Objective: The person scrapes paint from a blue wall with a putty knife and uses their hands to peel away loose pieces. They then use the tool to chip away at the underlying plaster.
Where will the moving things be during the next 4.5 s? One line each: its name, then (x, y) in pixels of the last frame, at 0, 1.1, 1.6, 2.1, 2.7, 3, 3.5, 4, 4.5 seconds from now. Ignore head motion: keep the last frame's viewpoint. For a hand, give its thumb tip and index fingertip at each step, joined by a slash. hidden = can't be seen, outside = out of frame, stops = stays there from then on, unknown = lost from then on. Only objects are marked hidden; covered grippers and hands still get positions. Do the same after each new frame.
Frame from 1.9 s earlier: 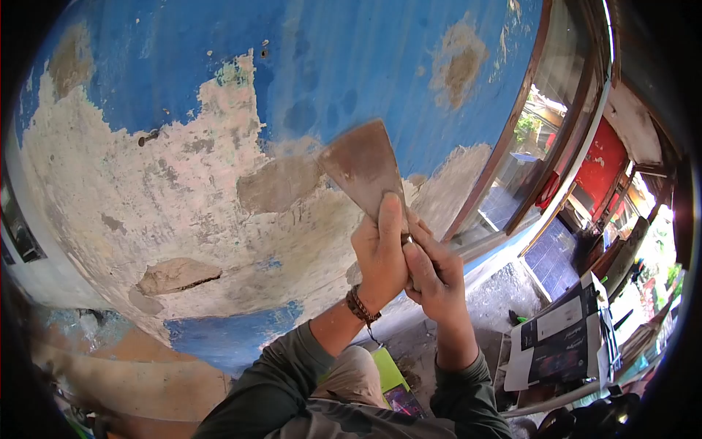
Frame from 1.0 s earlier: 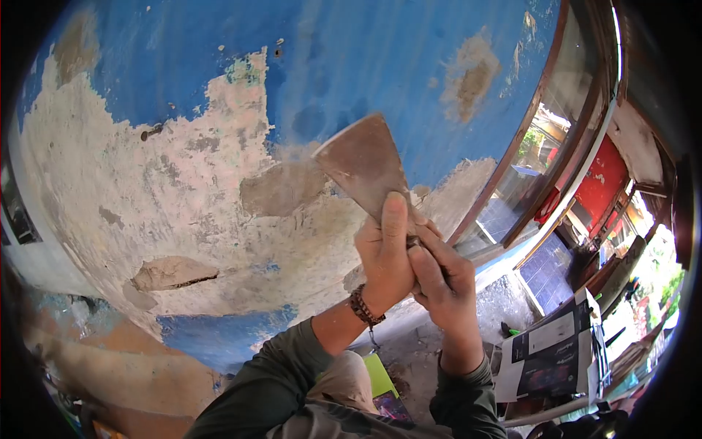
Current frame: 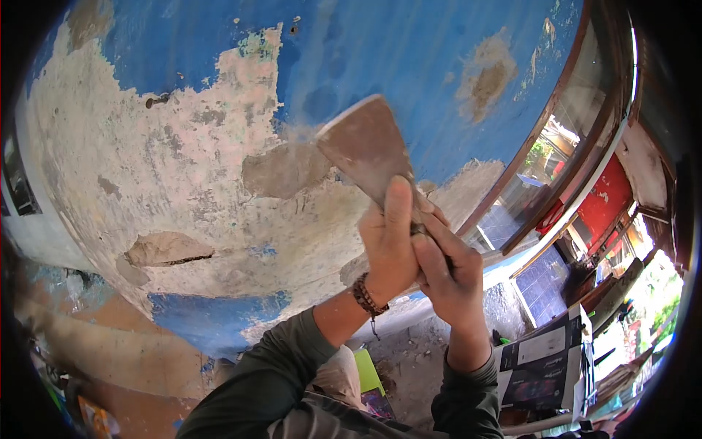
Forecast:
metal putty knife with pale handle: (387, 176) (400, 155) (405, 155) (368, 148) (372, 163) (355, 215) (287, 222) (292, 224) (297, 234)
left hand: (393, 180)/(421, 201) (397, 161)/(445, 174) (410, 156)/(453, 162) (376, 149)/(430, 158) (382, 169)/(413, 187) (358, 211)/(382, 230) (288, 215)/(306, 244) (294, 216)/(307, 243) (301, 213)/(316, 242)
right hand: (421, 238)/(413, 212) (443, 217)/(441, 186) (450, 205)/(443, 171) (433, 201)/(425, 168) (414, 228)/(409, 194) (373, 276)/(361, 240) (279, 292)/(287, 237) (290, 299)/(297, 243) (296, 301)/(299, 240)

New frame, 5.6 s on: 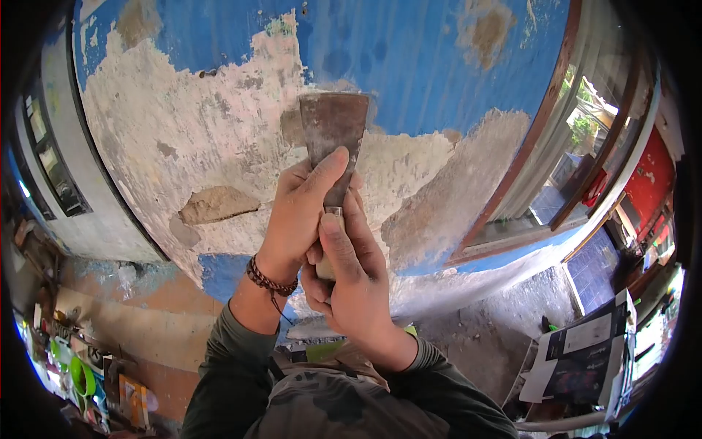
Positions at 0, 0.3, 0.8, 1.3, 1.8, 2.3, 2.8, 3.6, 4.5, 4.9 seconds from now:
metal putty knife with pale handle: (333, 168) (333, 166) (333, 144) (326, 152) (331, 254) (307, 249) (322, 192) (250, 188) (296, 167) (293, 159)
left hand: (341, 141)/(354, 169) (342, 138)/(351, 168) (339, 123)/(353, 159) (335, 132)/(352, 160) (336, 246)/(344, 272) (312, 263)/(320, 254) (297, 239)/(301, 226) (246, 238)/(237, 214) (270, 211)/(277, 193) (260, 204)/(271, 188)
right hand: (330, 220)/(337, 173) (328, 217)/(337, 174) (327, 194)/(332, 150) (325, 192)/(339, 156) (333, 292)/(335, 270) (314, 256)/(299, 213) (308, 190)/(309, 148) (310, 178)/(318, 137) (294, 150)/(303, 107) (294, 138)/(305, 110)

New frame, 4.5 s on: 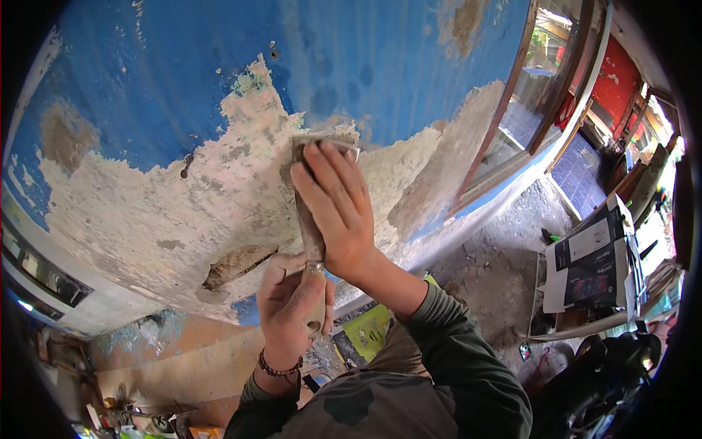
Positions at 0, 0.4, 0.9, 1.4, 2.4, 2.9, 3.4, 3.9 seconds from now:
metal putty knife with pale handle: (318, 223) (315, 219) (322, 221) (329, 208) (325, 226) (334, 210) (343, 205) (335, 199)
left hand: (311, 272)/(308, 250) (306, 277)/(305, 253) (317, 273)/(317, 248) (322, 259)/(323, 237) (322, 277)/(321, 256) (333, 263)/(329, 239) (344, 258)/(338, 235) (333, 254)/(328, 232)
right hand: (308, 205)/(303, 162) (303, 193)/(305, 163) (305, 176)/(312, 160) (314, 167)/(321, 149) (309, 183)/(311, 172) (310, 171)/(316, 155) (318, 168)/(324, 152) (311, 162)/(316, 142)

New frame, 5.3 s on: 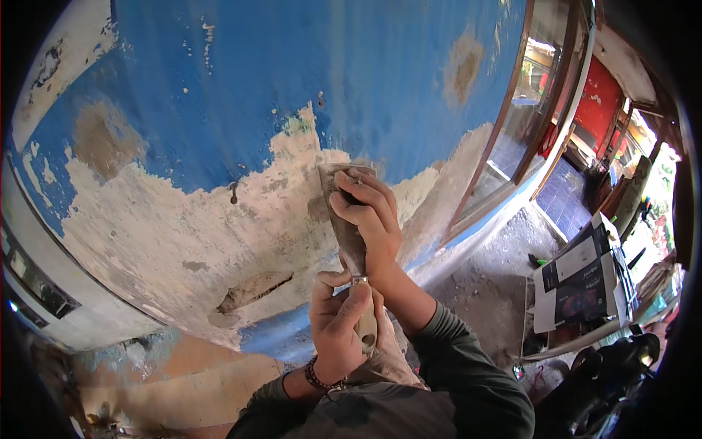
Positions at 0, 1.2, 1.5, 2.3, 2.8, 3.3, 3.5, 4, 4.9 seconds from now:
metal putty knife with pale handle: (352, 244) (354, 239) (350, 246) (372, 252) (380, 221) (385, 215) (387, 200) (386, 217) (381, 196)
left hand: (352, 283)/(347, 264) (350, 282)/(349, 266) (348, 286)/(347, 274) (371, 309)/(366, 292) (406, 238)/(396, 223) (413, 233)/(404, 221) (419, 215)/(409, 203) (410, 231)/(405, 217) (403, 212)/(397, 201)
right hand: (329, 205)/(334, 190) (335, 198)/(338, 191) (338, 215)/(335, 191) (390, 295)/(366, 287) (397, 266)/(378, 245) (405, 259)/(385, 243) (412, 246)/(390, 230) (405, 261)/(390, 231) (406, 244)/(383, 214)

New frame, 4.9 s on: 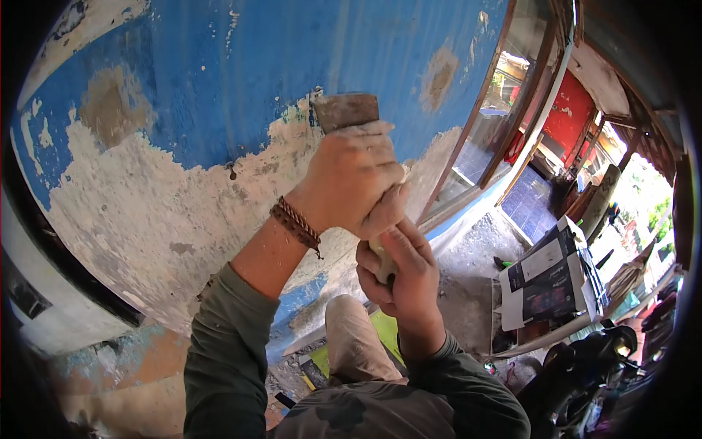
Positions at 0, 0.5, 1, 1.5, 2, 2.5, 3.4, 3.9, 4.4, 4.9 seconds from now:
metal putty knife with pale handle: (364, 180) (352, 211) (362, 183) (359, 209) (361, 176) (361, 203) (357, 172) (334, 218) (367, 275) (341, 302)
left hand: (383, 195)/(378, 186) (382, 219)/(372, 210) (390, 200)/(380, 190) (388, 219)/(376, 212) (383, 191)/(375, 184) (390, 210)/(378, 202) (385, 191)/(375, 178) (367, 233)/(354, 222) (363, 261)/(369, 225) (342, 306)/(351, 308)
right hand: (387, 222)/(365, 197) (374, 244)/(354, 232) (386, 226)/(367, 217) (382, 245)/(363, 227) (386, 219)/(365, 199) (382, 240)/(363, 223) (379, 220)/(355, 197) (351, 256)/(334, 255) (381, 305)/(374, 275) (363, 335)/(345, 313)

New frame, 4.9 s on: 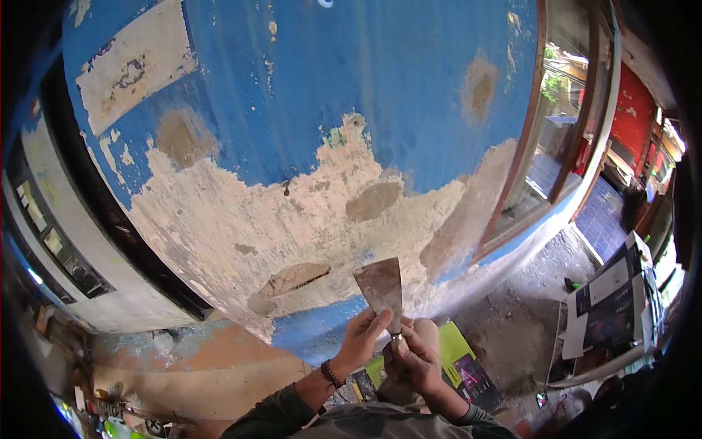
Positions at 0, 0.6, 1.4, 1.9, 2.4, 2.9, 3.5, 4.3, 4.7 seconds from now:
metal putty knife with pale handle: (388, 311) (382, 281) (423, 233) (430, 243) (437, 224) (428, 247) (431, 228) (430, 198) (430, 192)
left hand: (389, 315)/(398, 318) (386, 286)/(400, 292) (433, 229)/(441, 246) (437, 236)/(444, 254) (444, 220)/(452, 238) (436, 240)/(444, 254) (436, 221)/(447, 243) (437, 193)/(448, 217) (437, 185)/(448, 212)
right hand: (402, 344)/(391, 321) (404, 313)/(381, 295) (439, 278)/(433, 259) (439, 278)/(435, 260) (456, 266)/(452, 242) (443, 286)/(444, 263) (445, 264)/(447, 239) (446, 251)/(445, 220) (448, 246)/(446, 217)

